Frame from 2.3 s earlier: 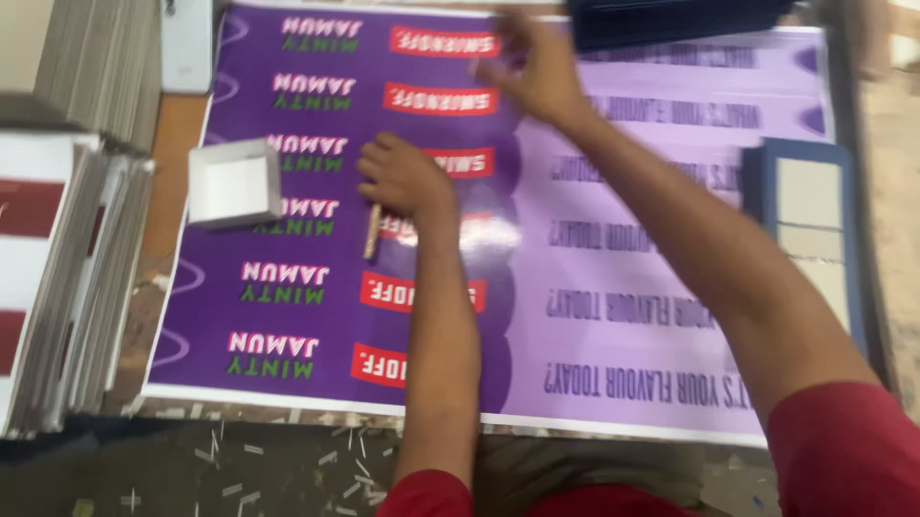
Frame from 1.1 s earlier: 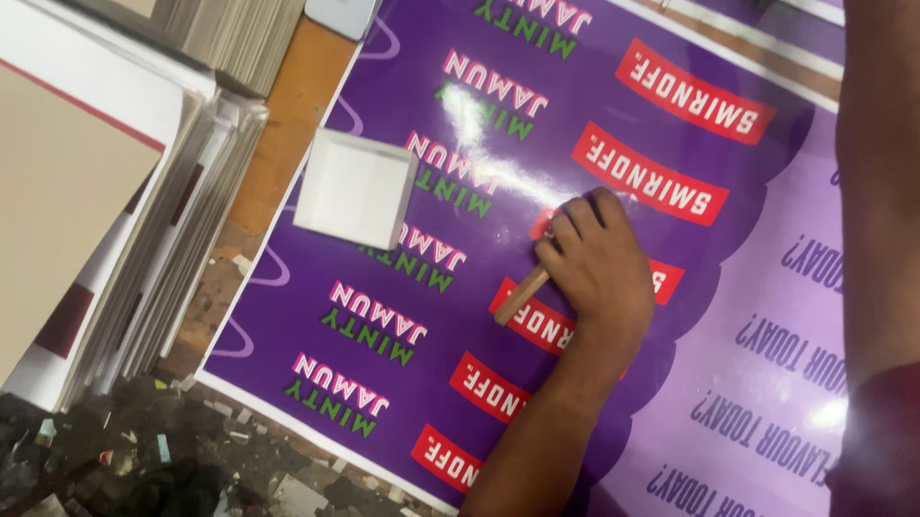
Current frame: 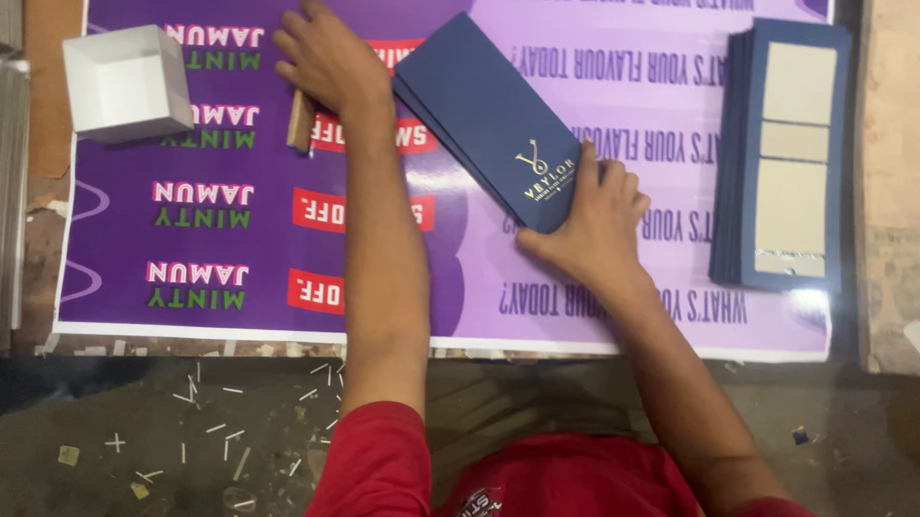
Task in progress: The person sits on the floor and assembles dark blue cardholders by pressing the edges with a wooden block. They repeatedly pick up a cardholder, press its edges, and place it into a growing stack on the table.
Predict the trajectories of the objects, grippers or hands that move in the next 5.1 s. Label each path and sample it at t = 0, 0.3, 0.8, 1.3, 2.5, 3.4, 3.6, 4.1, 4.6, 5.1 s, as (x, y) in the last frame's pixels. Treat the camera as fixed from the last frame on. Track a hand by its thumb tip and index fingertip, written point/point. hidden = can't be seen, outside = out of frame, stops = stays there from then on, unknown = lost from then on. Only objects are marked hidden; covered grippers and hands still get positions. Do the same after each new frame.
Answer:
flat wooden block: (303, 103) (305, 102) (302, 81) (303, 57) (301, 74) (306, 81) (305, 81) (298, 58) (292, 59) (248, 71)
small bunch of dark blue cardholders: (492, 124) (483, 125) (483, 137) (493, 139) (493, 139) (493, 139) (493, 139) (493, 139) (480, 139) (463, 132)
left hand: (326, 22)/(311, 10) (327, 21)/(302, 5) outside (239, 43)/(226, 33) outside outside outside (315, 70)/(295, 50) (310, 84)/(259, 32) (267, 88)/(203, 46)
right hand: (525, 237)/(593, 144) (523, 229)/(580, 133) (448, 153)/(482, 91) (303, 113)/(293, 94) (289, 107)/(288, 92) (290, 123)/(291, 112) (289, 118)/(291, 109) (261, 90)/(263, 73) (539, 259)/(599, 130) (516, 236)/(570, 149)

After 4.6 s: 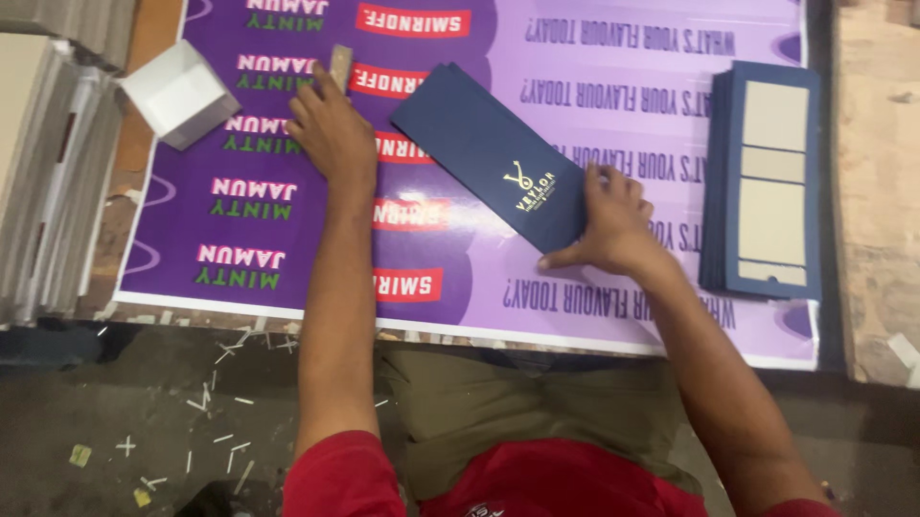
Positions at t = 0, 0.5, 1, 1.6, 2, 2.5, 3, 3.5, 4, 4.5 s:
flat wooden block: (336, 89) (300, 97) (193, 71) (153, 89) (276, 58) (462, 164) (433, 165) (471, 138) (488, 118) (500, 131)
small bunch of dark blue cardholders: (493, 158) (479, 151) (346, 148) (319, 158) stops
dark blue cardholder: hidden hidden hidden (353, 128) (529, 180) (578, 186) (568, 190) (585, 189) (591, 188) (593, 194)
left hand: (350, 110)/(312, 66) (313, 111)/(266, 75) (226, 102)/(169, 69) (192, 104)/(137, 89) (294, 85)/(265, 51) (472, 170)/(461, 158) (454, 156)/(451, 148) (494, 136)/(513, 109) (516, 114)/(526, 92) (533, 133)/(546, 116)
right hand: (543, 266)/(599, 154) (523, 247)/(574, 172) (410, 234)/(438, 150) (446, 175)/(448, 123) (640, 194)/(605, 223) (655, 255)/(653, 259) (588, 297)/(601, 241) (567, 301)/(599, 256) (571, 265)/(591, 223) (563, 209)/(572, 152)

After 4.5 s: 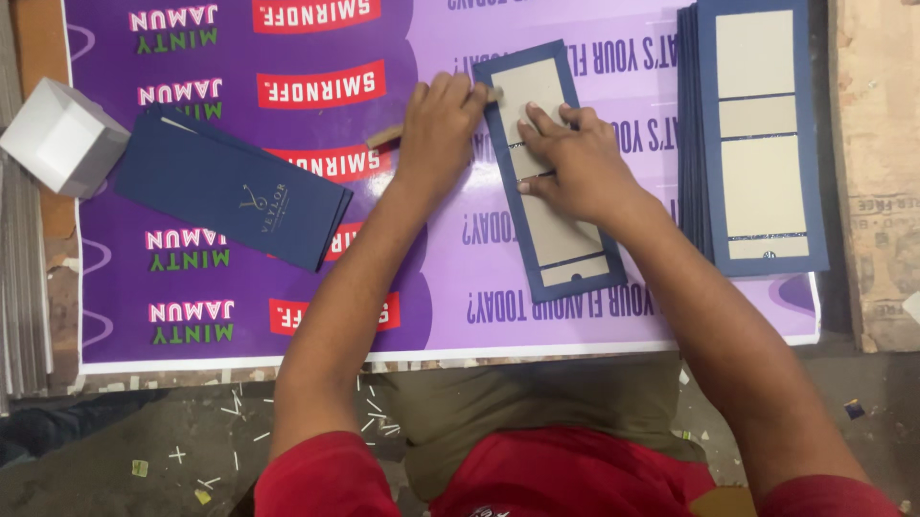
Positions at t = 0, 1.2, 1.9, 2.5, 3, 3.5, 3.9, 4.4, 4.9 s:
flat wooden block: (434, 118) (455, 194) (457, 215) (464, 250) (480, 294) (479, 302) (480, 310) (458, 297) (475, 313)
left hand: (472, 113)/(483, 91) (494, 188)/(502, 167) (493, 214)/(504, 192) (498, 245)/(511, 216) (515, 290)/(526, 265) (512, 302)/(525, 273) (511, 306)/(525, 277) (499, 268)/(487, 241) (530, 302)/(511, 278)
right hand: (520, 193)/(522, 126) (529, 169)/(516, 126) (529, 167)/(516, 126) (529, 161)/(515, 120) (529, 166)/(516, 123) (510, 237)/(518, 125) (511, 236)/(518, 122) (545, 253)/(560, 166) (583, 292)/(606, 236)

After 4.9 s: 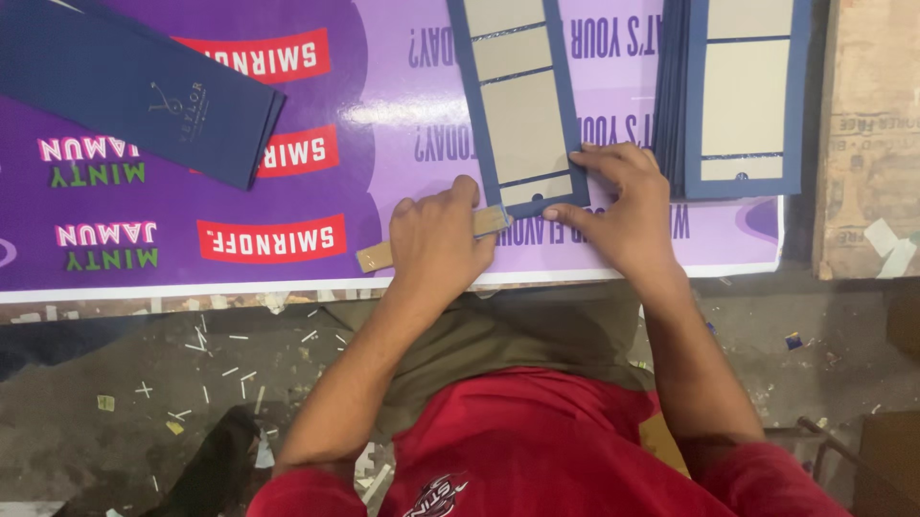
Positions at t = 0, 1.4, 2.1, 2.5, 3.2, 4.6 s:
flat wooden block: (431, 240) (431, 221) (433, 236) (440, 68) (480, 46) (493, 180)
dark blue cardholder: (516, 83) (523, 69) (520, 53) (510, 75) stops
left hand: (490, 229)/(470, 202) (492, 207)/(477, 200) (505, 212)/(471, 199) (466, 79)/(472, 39) (529, 39)/(546, 15) (542, 208)/(560, 166)
right hand: (547, 218)/(574, 157) (516, 201)/(561, 140) (549, 204)/(566, 156) (541, 223)/(559, 176) (533, 222)/(549, 179) (540, 209)/(575, 214)

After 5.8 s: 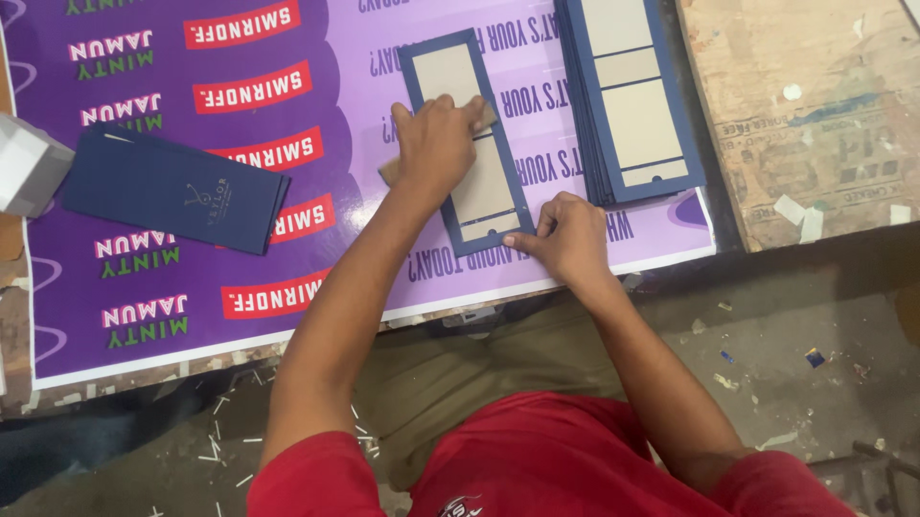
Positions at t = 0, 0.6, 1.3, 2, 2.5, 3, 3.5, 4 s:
flat wooden block: (438, 144) (462, 213) (455, 208) (340, 189) (367, 191) (398, 194) (405, 197) (405, 194)
left hand: (460, 126)/(481, 105) (494, 222)/(516, 205) (484, 209)/(495, 184) (363, 171)/(355, 161) (400, 176)/(382, 152) (422, 176)/(414, 156) (425, 170)/(415, 148) (426, 169)/(416, 144)
right hand: (508, 243)/(550, 244) (532, 215)/(535, 201) (543, 206)/(547, 201) (554, 193)/(549, 193) (571, 190)/(563, 177) (548, 191)/(552, 169) (524, 179)/(532, 174) (494, 183)/(487, 163)

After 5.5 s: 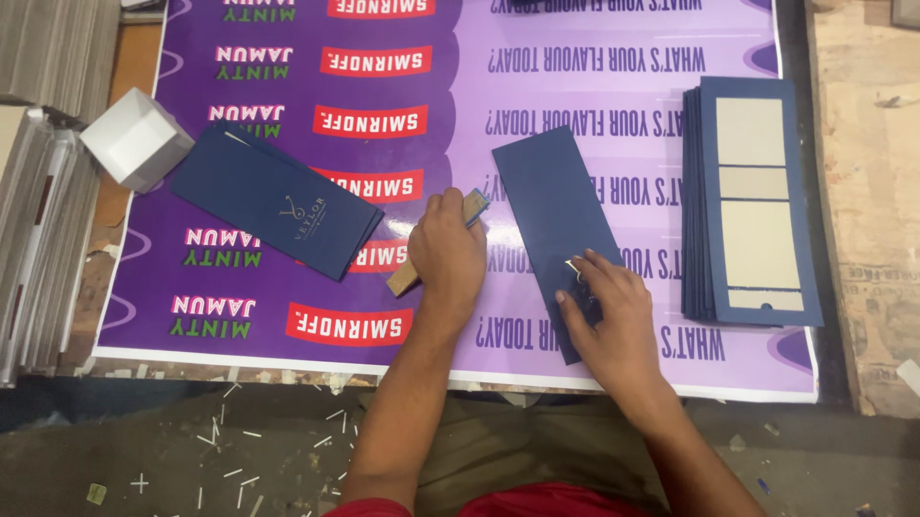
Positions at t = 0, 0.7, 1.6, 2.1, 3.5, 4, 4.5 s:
flat wooden block: (438, 243) (440, 241) (422, 207) stops
dark blue cardholder: (566, 241) (568, 242) (559, 239) (553, 235) (553, 254) stops
left hand: (470, 218)/(460, 211) (474, 218)/(467, 211) (459, 180)/(451, 161) (511, 204)/(508, 153) (464, 183)/(501, 129) (507, 183)/(502, 161) (504, 202)/(513, 146)
right hand: (561, 298)/(576, 261) (569, 289)/(576, 264) (556, 360)/(596, 308) (537, 250)/(540, 200) (525, 146)/(516, 154) (627, 420)/(615, 419) (528, 200)/(546, 150)

